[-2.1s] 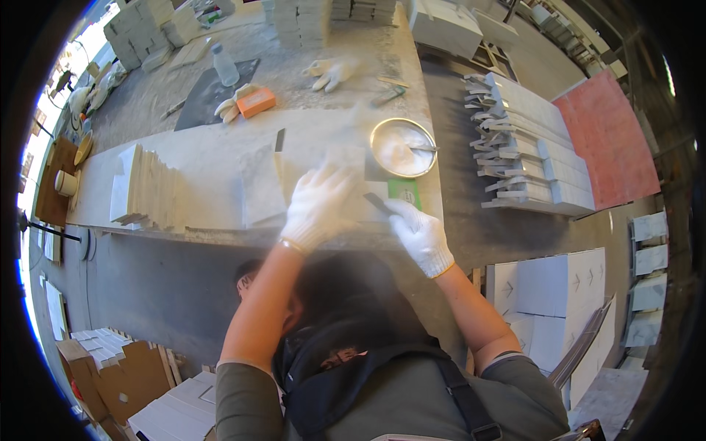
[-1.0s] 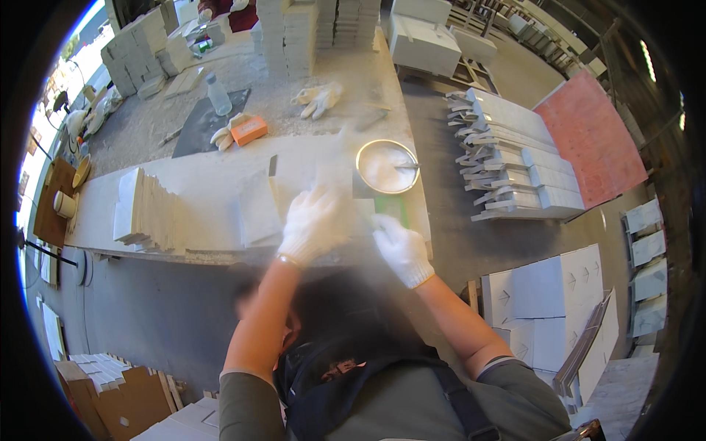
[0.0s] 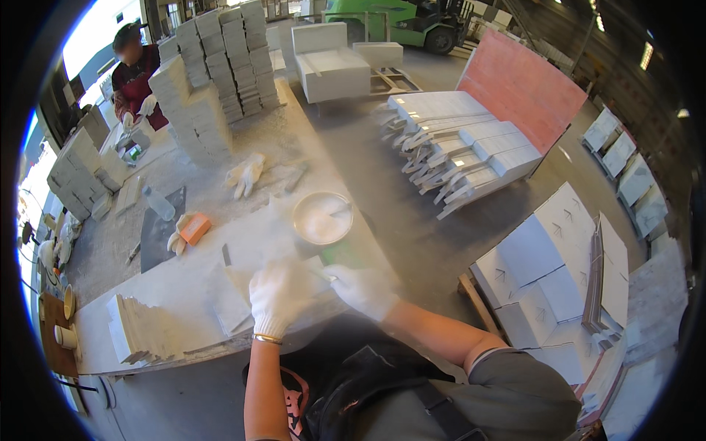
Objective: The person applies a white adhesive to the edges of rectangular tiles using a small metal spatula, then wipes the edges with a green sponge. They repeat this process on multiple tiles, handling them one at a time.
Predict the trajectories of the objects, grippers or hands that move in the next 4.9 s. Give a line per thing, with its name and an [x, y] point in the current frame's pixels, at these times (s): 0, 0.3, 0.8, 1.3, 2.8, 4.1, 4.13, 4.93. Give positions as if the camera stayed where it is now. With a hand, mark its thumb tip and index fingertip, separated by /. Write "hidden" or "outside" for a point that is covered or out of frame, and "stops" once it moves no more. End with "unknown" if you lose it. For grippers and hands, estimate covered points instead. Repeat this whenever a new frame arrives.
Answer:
small flat metal spatula: [323, 276] [318, 278] [322, 255] [321, 272] [405, 296] [432, 285] [430, 286] [408, 291]
left hand: [312, 304]/[293, 265] [311, 304]/[292, 264] [310, 301]/[292, 261] [310, 300]/[292, 261] [388, 300]/[380, 252] [429, 291]/[421, 295] [425, 290]/[418, 293] [398, 294]/[396, 293]
right hand: [332, 280]/[326, 269] [327, 282]/[317, 271] [338, 263]/[327, 253] [335, 277]/[326, 267] [417, 302]/[406, 292] [435, 295]/[435, 268] [433, 297]/[432, 269] [417, 309]/[409, 279]

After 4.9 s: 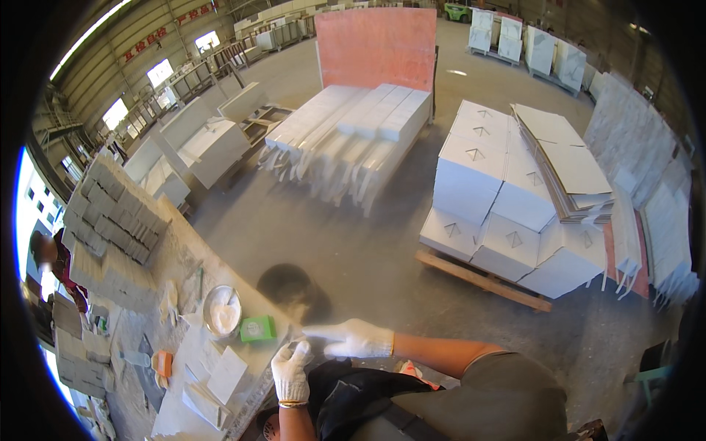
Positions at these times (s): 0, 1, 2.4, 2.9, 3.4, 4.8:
small flat metal spatula: [309, 337] [307, 364] [264, 350] [261, 342] [247, 338] [258, 360]
left hand: [304, 344]/[307, 340] [250, 382]/[218, 354] [255, 384]/[227, 353] [256, 378]/[231, 352] [257, 378]/[228, 352] [253, 382]/[225, 355]
right hand: [328, 348]/[303, 326] [318, 365]/[314, 365] [265, 353]/[257, 336] [262, 350]/[254, 334] [249, 345]/[239, 326] [261, 365]/[250, 355]

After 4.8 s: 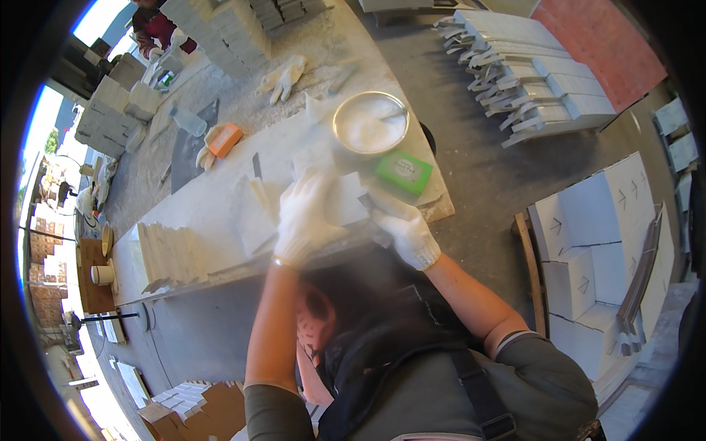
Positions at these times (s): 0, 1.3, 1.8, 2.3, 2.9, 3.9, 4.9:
small flat metal spatula: [371, 205] [368, 224] [366, 201] [369, 208] [364, 193] [363, 198] [374, 210]
left hand: [339, 225]/[331, 173] [341, 225]/[331, 172] [340, 224]/[330, 172] [340, 226]/[330, 173] [340, 225]/[331, 172] [346, 225]/[339, 172] [354, 213]/[344, 174]
right hand: [373, 215]/[363, 193] [378, 227]/[363, 203] [372, 209]/[361, 184] [373, 215]/[361, 194] [372, 207]/[362, 182] [379, 200]/[362, 186] [392, 214]/[376, 197]

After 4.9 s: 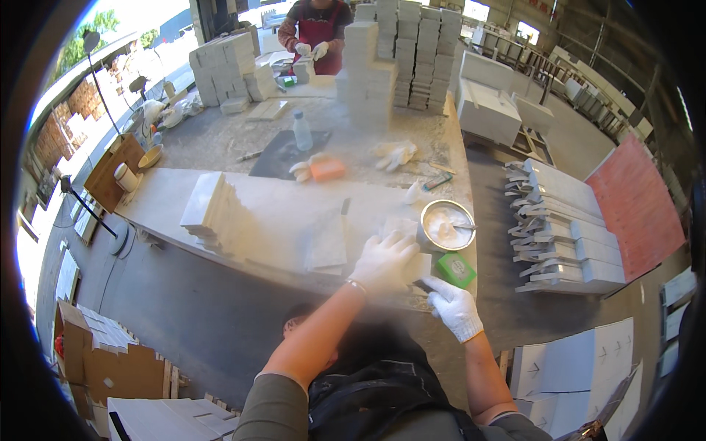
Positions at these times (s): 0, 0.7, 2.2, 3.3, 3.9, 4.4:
white rectangular marble tile: [402, 266] [389, 265] [369, 340] [384, 348] [387, 355] [382, 351]
small flat metal spatula: [425, 287] hidden [457, 231] [453, 240] stops
left hand: [405, 283]/[416, 251] [399, 295]/[394, 248] [340, 318]/[387, 317] [386, 340]/[397, 331] [385, 347]/[399, 337] [392, 349]/[399, 337]
right hand: [433, 296]/[426, 279] [454, 302]/[454, 284] [466, 238]/[464, 228] [381, 323]/[375, 296] [401, 317]/[396, 308] [390, 338]/[389, 314]

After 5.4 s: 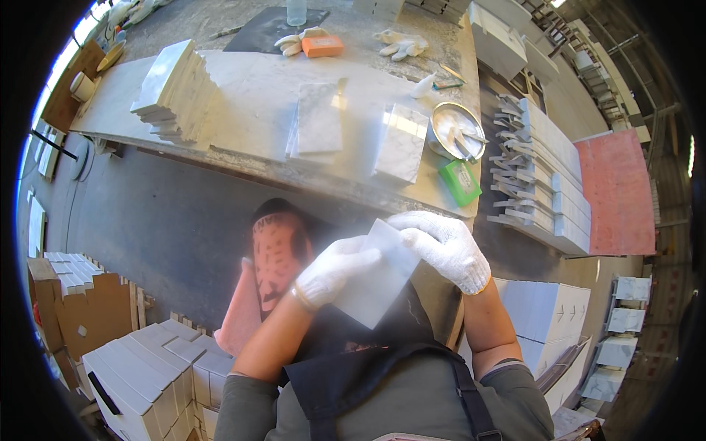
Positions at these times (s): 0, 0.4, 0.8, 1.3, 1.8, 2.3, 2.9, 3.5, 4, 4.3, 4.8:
white rectangular marble tile: [375, 273] [374, 272] [375, 269] [384, 239] [436, 194] [438, 183] [456, 184] [462, 172] stops
small flat metal spatula: [463, 149] [463, 149] [463, 149] [463, 149] [463, 149] [464, 154] [475, 141] [487, 138] [493, 136] stops
left hand: [380, 255]/[391, 246] [380, 253]/[391, 245] [378, 246]/[391, 244] [394, 229]/[397, 221] [436, 187]/[429, 179] [437, 168]/[433, 167] [460, 168]/[452, 167] [466, 156]/[459, 155] [461, 157]/[455, 154] stops
right hand: [405, 236]/[394, 225] [400, 241]/[392, 224] [396, 241]/[391, 220] [413, 228]/[413, 193] [487, 181]/[493, 162] [454, 155]/[457, 145] [480, 149]/[477, 143] [497, 145]/[489, 143] [506, 144]/[497, 139] stops

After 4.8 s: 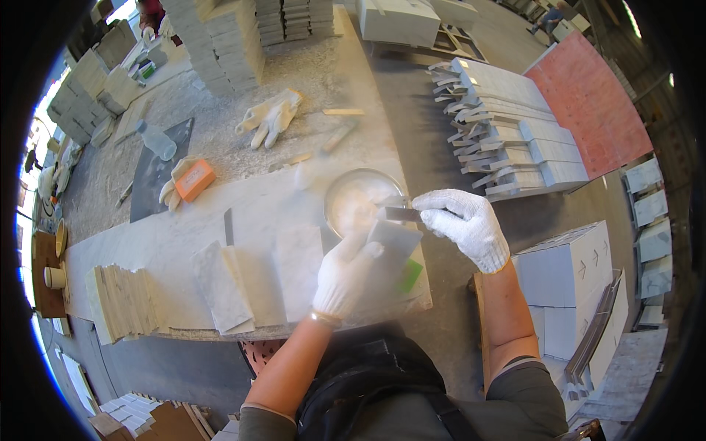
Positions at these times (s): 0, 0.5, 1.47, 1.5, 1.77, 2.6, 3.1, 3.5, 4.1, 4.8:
small white glue bottle: [302, 176] [302, 176] [302, 176] [302, 176] [302, 176] [302, 176] [302, 176] [302, 176] [326, 159] [401, 175]
right hand: [427, 215]/[417, 206] [426, 212]/[419, 202] [412, 204]/[404, 197] [416, 203]/[407, 197] [424, 209]/[414, 201] [427, 214]/[418, 203] [424, 219]/[414, 211] [434, 208]/[427, 201] [335, 167]/[331, 150] [403, 195]/[396, 171]

